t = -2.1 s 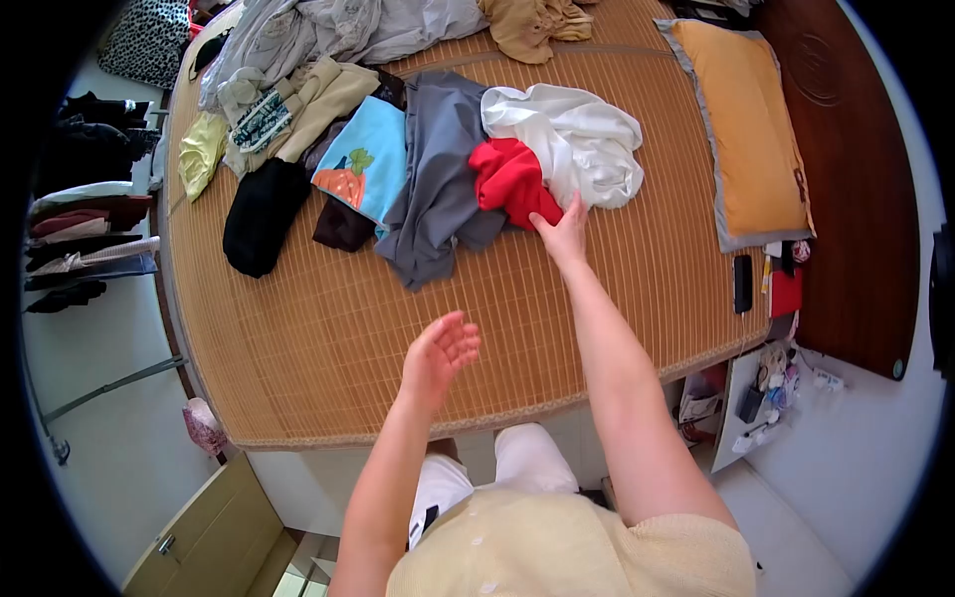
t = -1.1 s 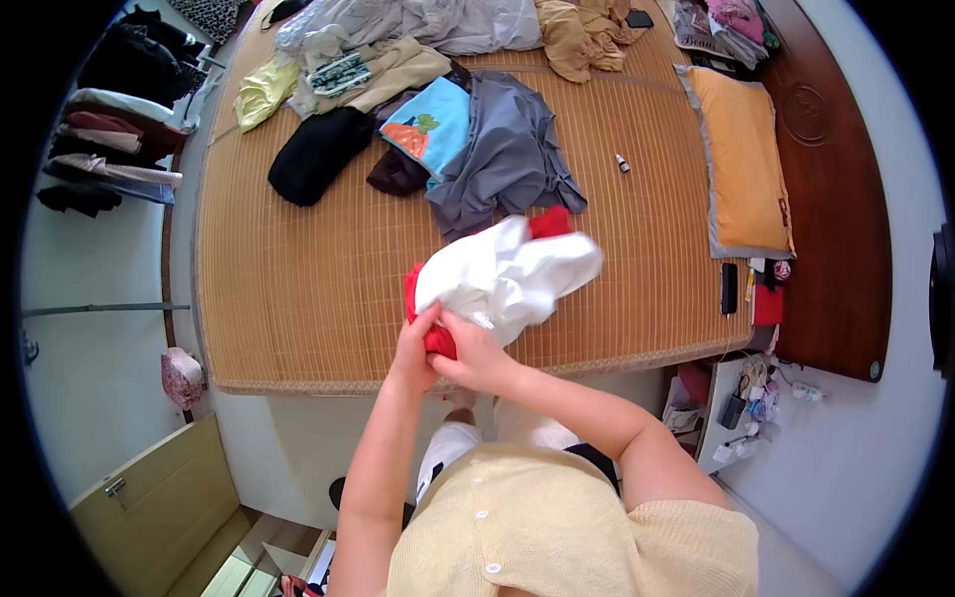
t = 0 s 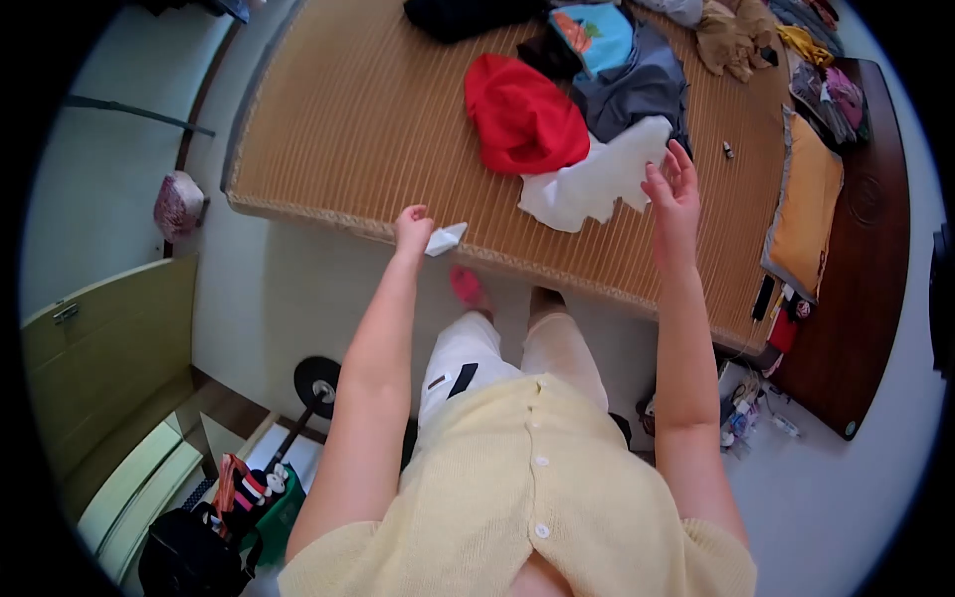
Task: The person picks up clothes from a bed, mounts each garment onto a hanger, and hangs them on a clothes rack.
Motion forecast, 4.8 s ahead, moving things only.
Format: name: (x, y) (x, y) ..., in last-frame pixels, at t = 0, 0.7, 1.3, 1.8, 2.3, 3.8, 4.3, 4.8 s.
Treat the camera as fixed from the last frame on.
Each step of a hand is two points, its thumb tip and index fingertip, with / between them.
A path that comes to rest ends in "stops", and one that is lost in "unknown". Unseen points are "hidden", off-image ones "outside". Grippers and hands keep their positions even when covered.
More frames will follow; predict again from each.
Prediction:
white tissue: (446, 239) (600, 256) (767, 336) (769, 316) stops
small bottle with white cap: (728, 149) (728, 149) (728, 149) (728, 149) (732, 172) (763, 392) hidden hidden
left hand: (430, 219)/(423, 205) (607, 265)/(610, 271) (734, 291)/(733, 286) (715, 193)/(716, 176) (712, 194)/(714, 173) (757, 303)/(760, 286) (749, 300)/(758, 284) (739, 271)/(746, 265)
right hand: (657, 163)/(667, 147) (624, 274)/(621, 264) (777, 338)/(775, 336) (752, 221)/(754, 211) (736, 178)/(738, 173) (763, 386)/(762, 392) (769, 363)/(769, 362) (856, 351)/(866, 351)

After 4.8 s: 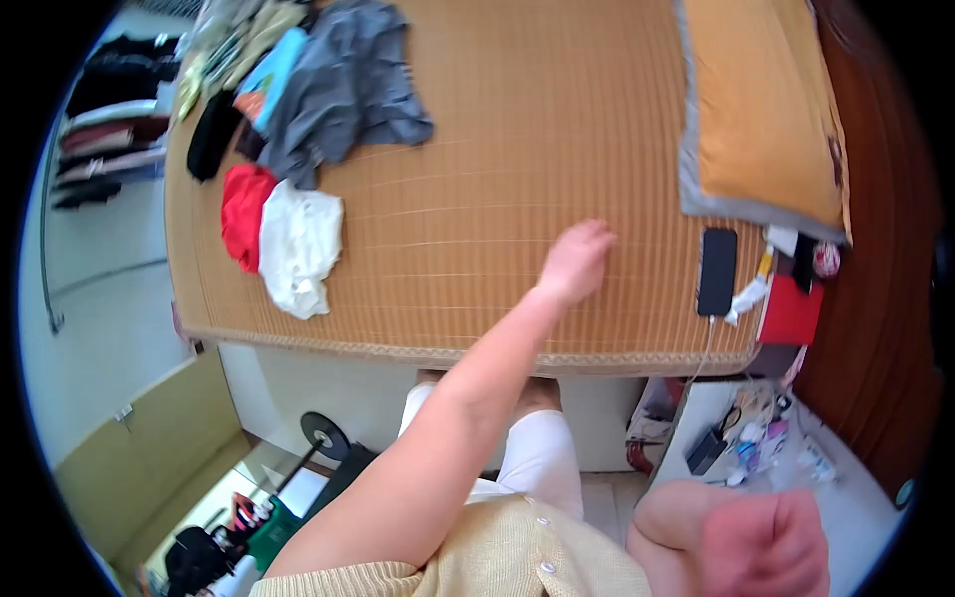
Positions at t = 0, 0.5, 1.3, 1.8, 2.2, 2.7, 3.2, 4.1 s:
red V-neck blouse: (243, 213) (243, 213) (243, 213) (243, 213) (243, 213) (243, 213) (243, 213) (196, 219)
white garment: (300, 246) (327, 237) (262, 315) (245, 373) (232, 370) (182, 366) (195, 325) (254, 246)
left hand: (598, 255)/(614, 237) (278, 279)/(261, 277) (185, 327)/(196, 311) (153, 379)/(164, 365) (145, 410)/(152, 393) (141, 386)/(133, 369) (119, 367)/(116, 353) (167, 292)/(174, 286)

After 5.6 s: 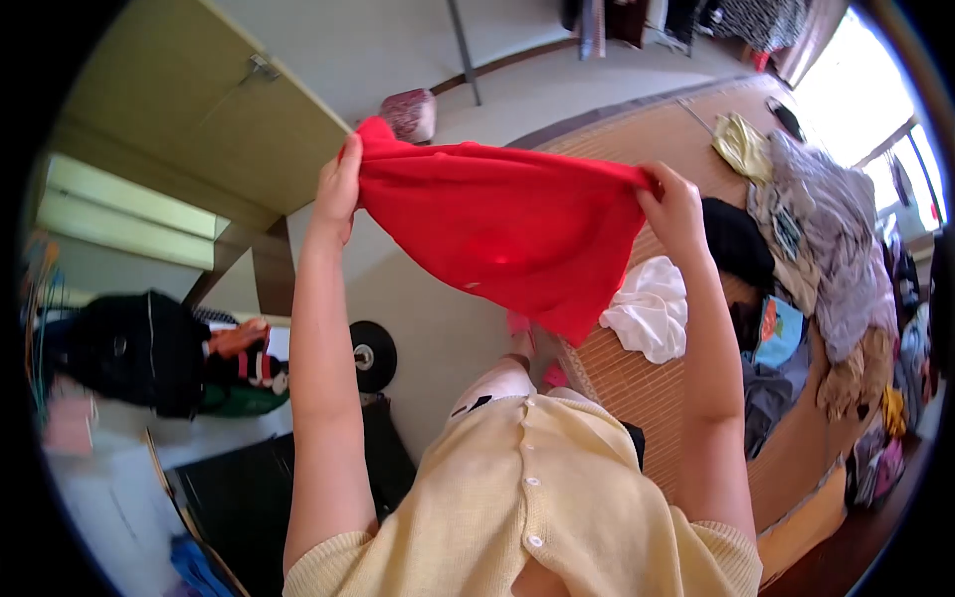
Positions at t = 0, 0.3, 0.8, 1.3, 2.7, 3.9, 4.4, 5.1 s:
red V-neck blouse: (504, 227) (432, 241) (296, 351) (266, 424) (170, 410) (87, 336) (71, 330) (145, 247)
left hand: (352, 135)/(372, 141) (247, 186)/(292, 183) (181, 261)/(221, 248) (196, 392)/(173, 367) (123, 480)/(120, 465) (41, 340)/(43, 322) unknown
right hand: (643, 189)/(641, 170) (558, 163)/(557, 148) (252, 331)/(225, 336) (172, 375)/(175, 359) (91, 282)/(99, 278) unknown

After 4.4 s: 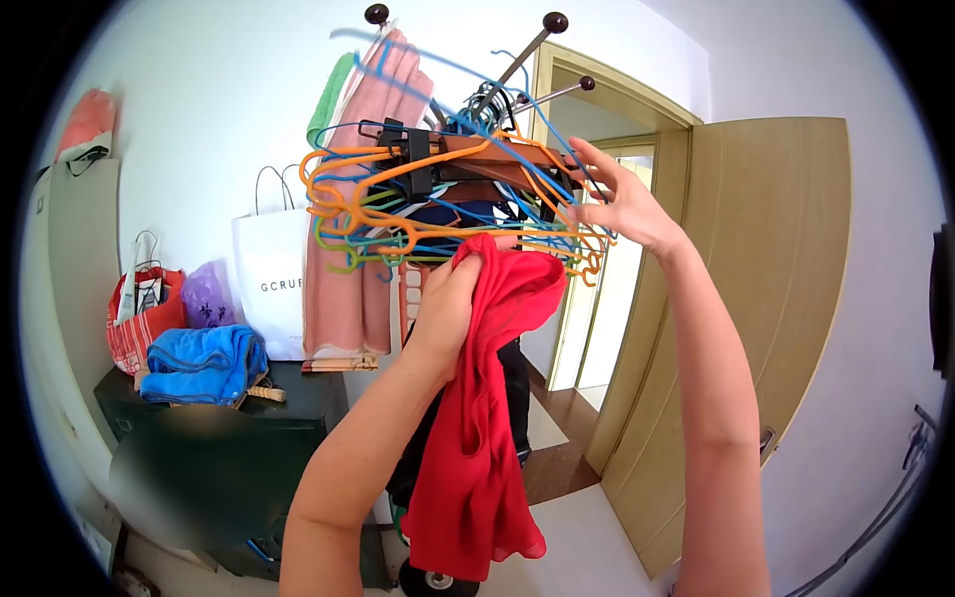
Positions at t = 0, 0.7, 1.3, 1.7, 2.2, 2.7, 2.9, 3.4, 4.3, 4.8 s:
red V-neck blouse: (480, 403) (562, 504) (660, 549) (728, 562) outside outside outside outside outside hidden
blue clothes hanger: (477, 127) (730, 372) (778, 560) (836, 552) (859, 550) (839, 508) (832, 502) (818, 521) (863, 512) hidden
left hand: (479, 251)/(514, 245) (640, 372)/(642, 384) (766, 491)/(742, 496) (846, 514)/(833, 523) (866, 538)/(848, 541) (842, 505)/(826, 504) (834, 499)/(820, 499) (822, 521)/(810, 520) (832, 498)/(838, 495) unknown
right hand: (571, 216)/(576, 142) (734, 484)/(775, 428) outside/(799, 582) outside/(840, 571) outside outside outside (821, 555)/(823, 556) unknown

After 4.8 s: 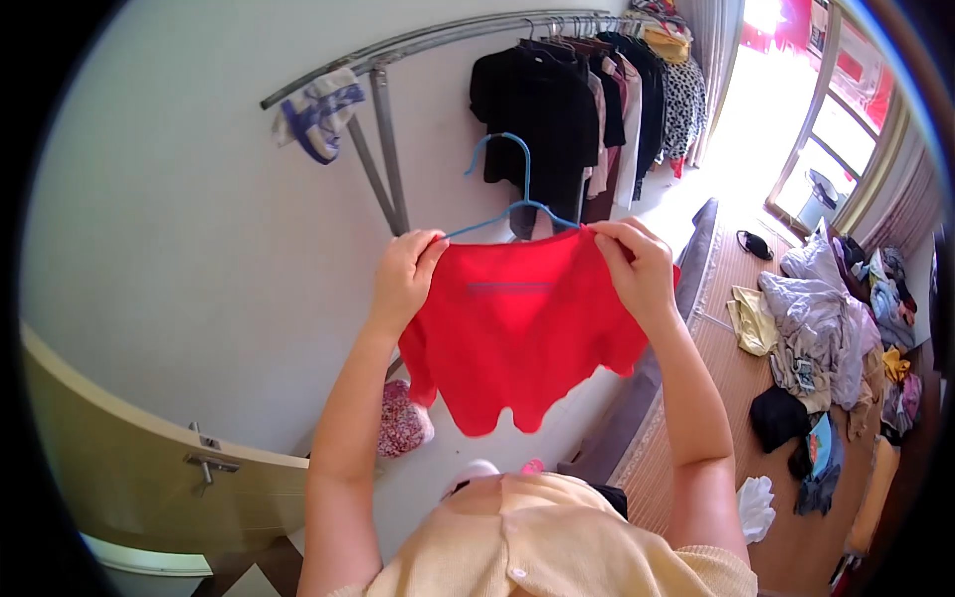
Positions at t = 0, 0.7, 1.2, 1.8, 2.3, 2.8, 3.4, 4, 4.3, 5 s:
red V-neck blouse: (519, 328) (556, 220) (544, 153) (523, 146) stops
blue clothes hanger: (519, 224) (532, 98) (522, 39) (524, 50) hidden hidden hidden hidden hidden hidden
left hand: (448, 240)/(440, 240) (498, 101)/(494, 105) (489, 73)/(475, 60) (558, 108)/(566, 105) (665, 339)/(669, 342) (638, 556)/(638, 568) outside (744, 594)/outside (754, 596)/outside (772, 500)/(772, 500)
right hand: (606, 234)/(599, 230) (592, 127)/(596, 125) (567, 54)/(572, 56) (595, 116)/(597, 106) (638, 369)/(639, 369) (612, 572)/(617, 567) unknown

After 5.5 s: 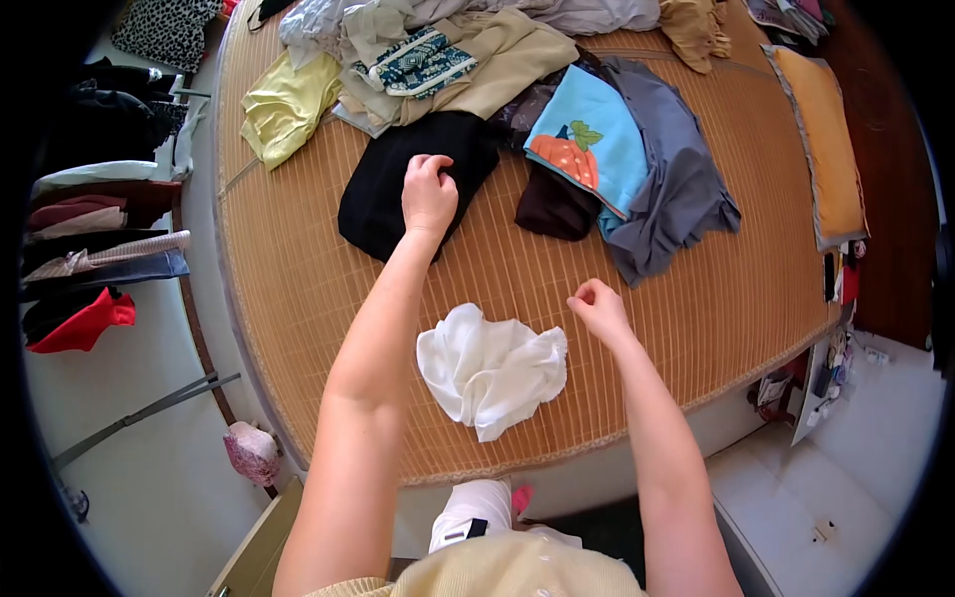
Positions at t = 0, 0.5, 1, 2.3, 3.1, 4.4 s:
beige trousers: (495, 63) (504, 65) (144, 120) outside outside outside
left hand: (443, 172)/(449, 163) (481, 92)/(475, 106) unknown
right hand: (567, 304)/(579, 300) (552, 299)/(579, 272) (538, 279)/(541, 275) outside unknown

